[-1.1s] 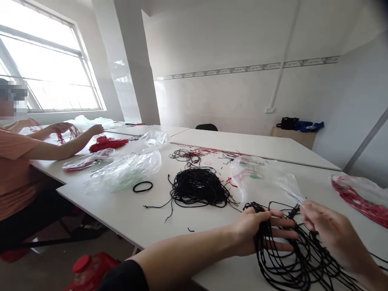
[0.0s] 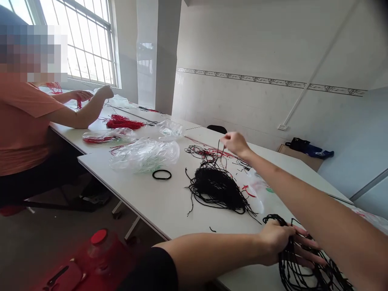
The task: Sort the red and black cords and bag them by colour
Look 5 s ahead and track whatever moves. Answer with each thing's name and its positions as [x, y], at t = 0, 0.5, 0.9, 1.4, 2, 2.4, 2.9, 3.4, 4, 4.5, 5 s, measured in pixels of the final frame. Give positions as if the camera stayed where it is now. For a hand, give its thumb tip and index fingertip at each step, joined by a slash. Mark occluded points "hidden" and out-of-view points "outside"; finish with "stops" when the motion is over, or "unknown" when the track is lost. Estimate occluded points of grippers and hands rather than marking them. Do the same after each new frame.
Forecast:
bundle of black cords: [303, 263] [305, 262] [304, 264] [296, 269] [322, 264] [333, 257] [336, 257] [331, 261] [333, 263] [332, 264] [334, 267]
single black cord: [218, 155] [227, 136] [209, 164] [204, 153] [282, 195] [326, 213] [337, 218] [312, 222] hidden hidden hidden
left hand: [302, 234]/[305, 236] [299, 232]/[304, 234] [302, 230]/[311, 240] [302, 231]/[306, 236] [291, 218]/[300, 222] [298, 213]/[302, 213] [290, 204]/[292, 204] [304, 213]/[310, 214] [307, 212]/[320, 216] [313, 219]/[326, 220] [312, 216]/[327, 221]
right hand: [222, 139]/[222, 143] [246, 116]/[245, 122] [214, 165]/[211, 166] [206, 143]/[206, 144] [307, 181]/[312, 192] [368, 227]/[370, 240] outside [330, 239]/[322, 232] [321, 233]/[308, 228] [320, 235]/[308, 235] [317, 237]/[312, 243]

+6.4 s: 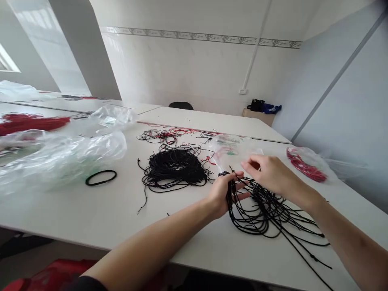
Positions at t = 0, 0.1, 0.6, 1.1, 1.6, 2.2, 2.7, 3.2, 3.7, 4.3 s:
bundle of black cords: [258, 209] [258, 209] [265, 208] [263, 209] [262, 210] [262, 211] [263, 211] [264, 212] [265, 214] [267, 216]
left hand: [239, 175]/[244, 174] [240, 175]/[245, 172] [250, 174]/[258, 169] [249, 174]/[258, 168] [250, 175]/[259, 171] [251, 176]/[260, 172] [250, 176]/[263, 172] [251, 177]/[265, 172] stops
right hand: [241, 165]/[248, 175] [246, 177]/[251, 186] [251, 186]/[243, 184] [252, 187]/[246, 186] [252, 187]/[244, 183] [250, 187]/[245, 184] [248, 192]/[249, 196] [247, 192]/[249, 194] [248, 192]/[244, 191] [245, 193]/[245, 194]

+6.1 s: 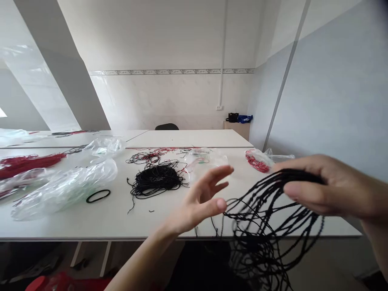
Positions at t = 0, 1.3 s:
left hand: [234, 211]/[237, 173] outside

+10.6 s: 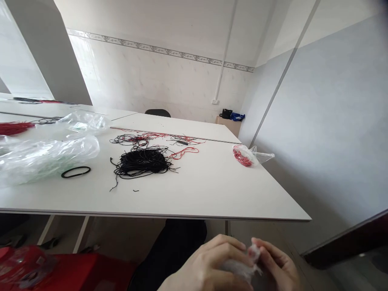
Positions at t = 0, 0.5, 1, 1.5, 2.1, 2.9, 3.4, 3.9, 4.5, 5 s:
bundle of black cords: hidden [228, 271] [246, 181] [234, 178] [218, 158] [222, 154] stops
clear plastic bag with green print: [242, 267] [230, 257] [249, 175] [235, 176] [219, 156] [223, 153] stops
clear plastic bag with green print: [42, 159] [42, 159] [42, 159] [42, 159] [42, 159] [42, 159] [76, 146] [102, 135] [207, 156] [203, 155]
left hand: outside [229, 247]/[229, 251] [218, 240]/[225, 217] [207, 210]/[215, 206] [211, 219]/[211, 214] [155, 189]/[162, 183] unknown

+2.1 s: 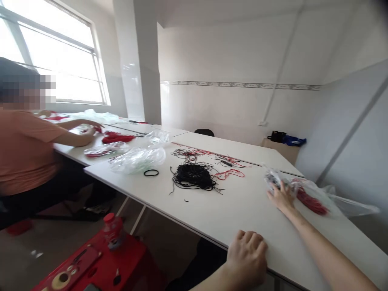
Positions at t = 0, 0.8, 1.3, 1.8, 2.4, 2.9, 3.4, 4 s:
bundle of black cords: [276, 184] [284, 181] stops
clear plastic bag with green print: [278, 183] [286, 180] stops
clear plastic bag with green print: [135, 160] [135, 160] [156, 152] [175, 144] [259, 178] [255, 176] [242, 169] [261, 205]
left hand: [265, 258]/[264, 251] [207, 198]/[213, 195] unknown
right hand: [268, 190]/[270, 185] [270, 208]/[267, 205] [268, 206]/[266, 204] [268, 205]/[265, 202] [277, 190]/[270, 184] [257, 190]/[254, 188] [263, 190]/[262, 191] [310, 185]/[290, 183]

